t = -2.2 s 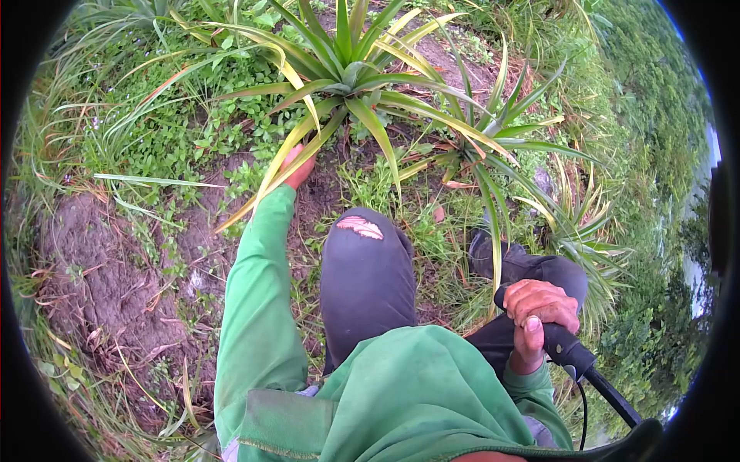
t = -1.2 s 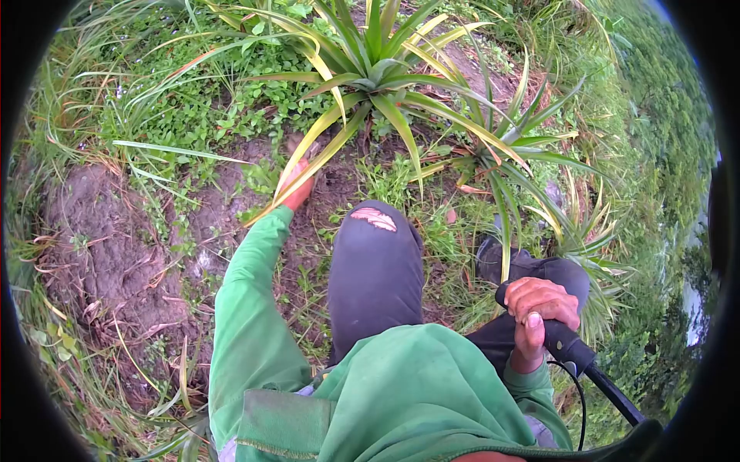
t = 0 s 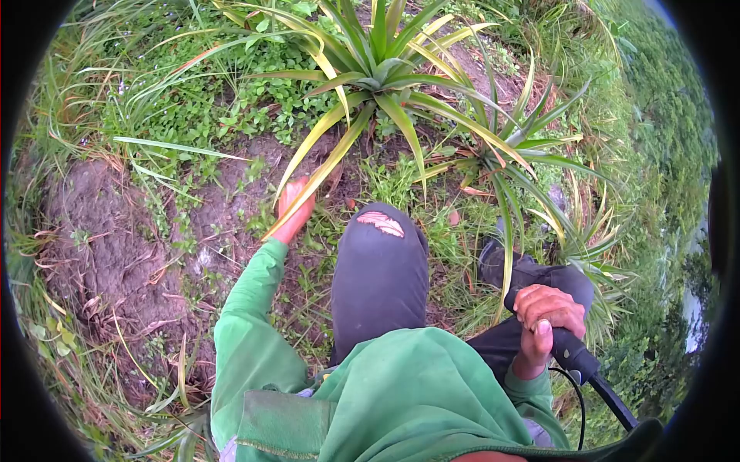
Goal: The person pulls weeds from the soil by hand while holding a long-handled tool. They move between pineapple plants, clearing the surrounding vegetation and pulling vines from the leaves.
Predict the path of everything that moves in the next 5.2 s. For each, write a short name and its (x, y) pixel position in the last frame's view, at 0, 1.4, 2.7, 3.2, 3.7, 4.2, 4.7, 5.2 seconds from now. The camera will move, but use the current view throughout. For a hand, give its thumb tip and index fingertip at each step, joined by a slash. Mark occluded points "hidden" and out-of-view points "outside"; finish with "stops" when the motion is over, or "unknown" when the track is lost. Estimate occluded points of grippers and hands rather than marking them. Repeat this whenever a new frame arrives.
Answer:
blue umbrella with black handle and shaft: (587, 368) (596, 333) (594, 318) (591, 320) (588, 336) (584, 348) (587, 342) (592, 341)
left hand: (311, 189)/(303, 188) (330, 117)/(327, 116) (338, 141)/(336, 134) (336, 146)/(334, 139) (331, 143)/(329, 135) (313, 142)/(313, 128) (326, 129)/(327, 115) (356, 118)/(349, 101)
right hand: (539, 321)/(539, 322) (537, 290)/(532, 299) (534, 278)/(528, 289) (527, 277)/(525, 288) (524, 289)/(522, 298) (523, 302)/(521, 309) (528, 297)/(524, 305) (531, 296)/(528, 305)

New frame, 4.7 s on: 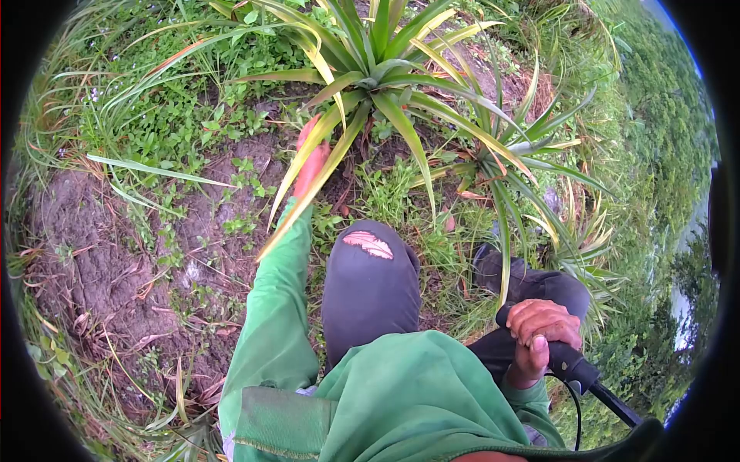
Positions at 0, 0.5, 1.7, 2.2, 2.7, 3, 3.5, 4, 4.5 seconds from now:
blue umbrella with black handle and shaft: (590, 380) (594, 379) (574, 416) (575, 412) (578, 409) (577, 415) (578, 418) (574, 419) (571, 416)
left hand: (319, 132)/(320, 117) (349, 118)/(343, 100) (241, 132)/(235, 131) (249, 136)/(251, 120) (244, 126)/(242, 127) (232, 136)/(230, 128) (214, 146)/(212, 146) (178, 160)/(172, 152) (177, 166)/(178, 170)
right hand: (540, 339)/(532, 340) (542, 337)/(536, 339) (518, 377)/(518, 371) (525, 367)/(523, 361) (530, 365)/(529, 359) (529, 373)/(530, 367) (528, 376)/(530, 368) (525, 375)/(526, 369) (520, 372)/(522, 366)

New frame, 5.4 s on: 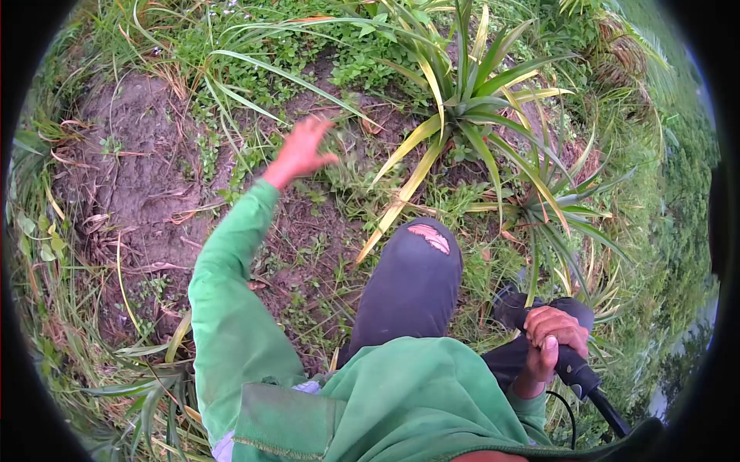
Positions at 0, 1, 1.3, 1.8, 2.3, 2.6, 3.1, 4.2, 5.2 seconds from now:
blue umbrella with black handle and shaft: (589, 387) (590, 378) (593, 381) (593, 390) (591, 399) (598, 399) (616, 380) (634, 349) (641, 343)
left hand: (331, 160)/(330, 123) (247, 111)/(243, 116) (285, 133)/(282, 134) (282, 149)/(278, 143) (287, 165)/(267, 148) (251, 182)/(240, 169) (312, 184)/(296, 170) (327, 192)/(310, 162) (338, 192)/(324, 157)
right hand: (550, 338)/(548, 340) (554, 325)/(552, 330) (553, 334)/(550, 338) (554, 343)/(553, 344) (558, 347)/(557, 347) (564, 346)/(562, 346) (587, 320)/(582, 332) (590, 293)/(581, 307) (531, 267)/(533, 283)

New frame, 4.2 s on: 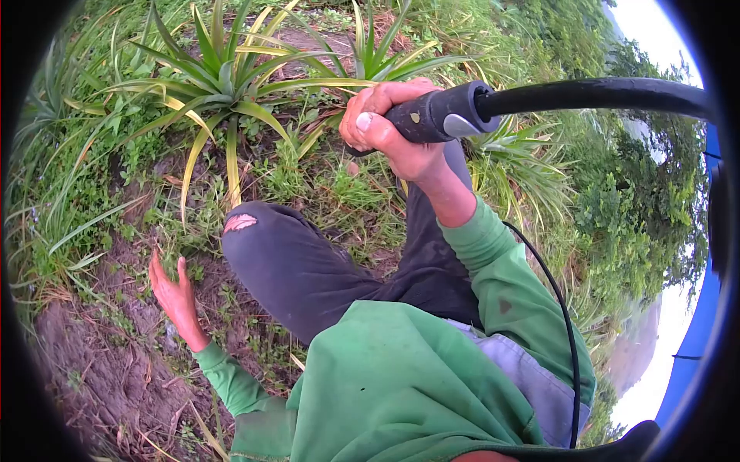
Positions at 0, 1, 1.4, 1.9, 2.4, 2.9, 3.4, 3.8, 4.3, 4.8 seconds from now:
blue umbrella with black handle and shaft: (497, 104) (325, 97) (204, 156) (123, 137) (61, 255) (66, 392) (89, 380) (88, 365) (99, 380) (105, 382)
left hand: (179, 259)/(153, 253) (160, 259)/(138, 247) (139, 253)/(109, 231) (117, 241)/(56, 211) (59, 207)/(92, 228) (49, 295)/(95, 306) (82, 310)/(117, 323) (94, 314)/(125, 327) (99, 325)/(132, 337) (101, 324)/(133, 336)
right hand: (357, 118)/(372, 137) (185, 196)/(208, 200) (147, 235)/(161, 232) (128, 242)/(131, 231) (131, 255)/(123, 249) (137, 239)/(129, 220) (130, 230)/(134, 209) (179, 252)/(173, 232) (181, 146)/(178, 141) (315, 152)/(329, 154)

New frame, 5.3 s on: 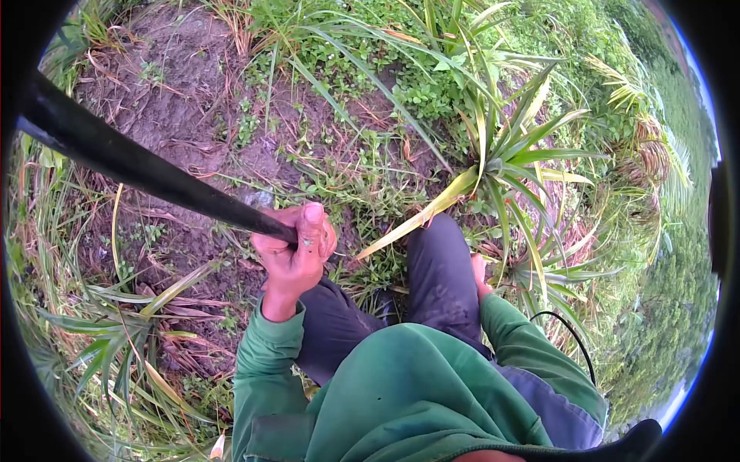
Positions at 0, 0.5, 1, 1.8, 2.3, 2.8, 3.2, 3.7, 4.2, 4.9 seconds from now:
blue umbrella with black handle and shaft: (220, 207) (220, 207) (224, 202) (219, 203) (216, 206) (229, 176) (234, 169) (254, 148) (253, 155) (250, 173)
bunch of broad-leaved weeds: hidden hidden hidden hidden hidden hidden hidden (442, 70) (448, 85) (446, 92)
left hand: (312, 203)/(315, 249) (310, 202)/(313, 248) (313, 202)/(315, 249) (300, 193)/(304, 235) (292, 174)/(301, 210) (298, 147)/(304, 187) (302, 143)/(307, 182) (317, 140)/(319, 158) (318, 136)/(322, 170) (324, 148)/(327, 176)
right hand: (460, 255)/(467, 260) (457, 217)/(466, 234) (444, 192)/(456, 195) (414, 122)/(444, 116) (408, 93)/(443, 81) (423, 97)/(429, 98) (436, 91)/(442, 96) (428, 73)/(431, 72) (441, 97)/(444, 100) (447, 110)/(449, 113)

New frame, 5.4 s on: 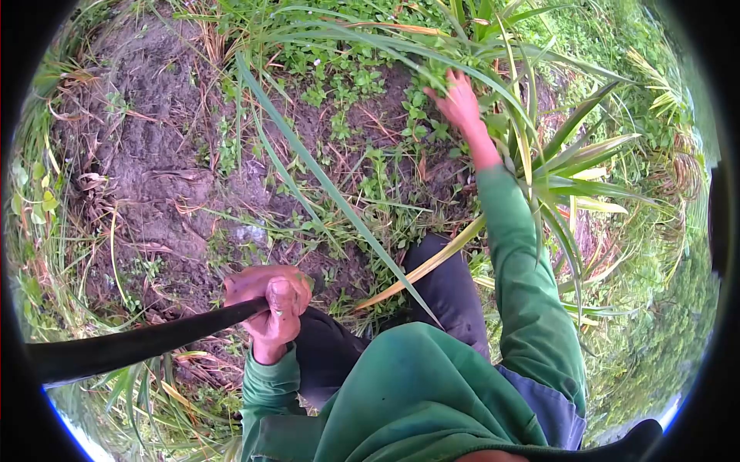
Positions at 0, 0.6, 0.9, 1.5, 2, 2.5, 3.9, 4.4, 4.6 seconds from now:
blue umbrella with black handle and shaft: (197, 327) (193, 313) (186, 323) (180, 350) (178, 349) (183, 359) (189, 371) (186, 377) (183, 383)
bunch of broad-leaved weeds: (442, 79) (399, 122) (403, 134) (345, 159) (345, 159) hidden hidden hidden hidden
clump of leafy weeds and grass: hidden hidden hidden hidden (339, 32) (339, 32) (289, 38) (279, 252) (244, 280)
left hand: (279, 281)/(295, 300) (277, 268)/(293, 290) (262, 286)/(281, 308) (247, 306)/(268, 320) (244, 297)/(262, 305) (248, 308)/(263, 314) (235, 300)/(250, 318) (235, 323)/(251, 337) (233, 335)/(250, 349)
right hand: (427, 89)/(446, 71) (405, 140)/(406, 129) (397, 169)/(408, 137) (354, 124)/(384, 79) (350, 99)/(350, 85) (311, 63)/(339, 29) (305, 45)/(308, 35) (306, 220)/(301, 186) (239, 94)/(261, 48)

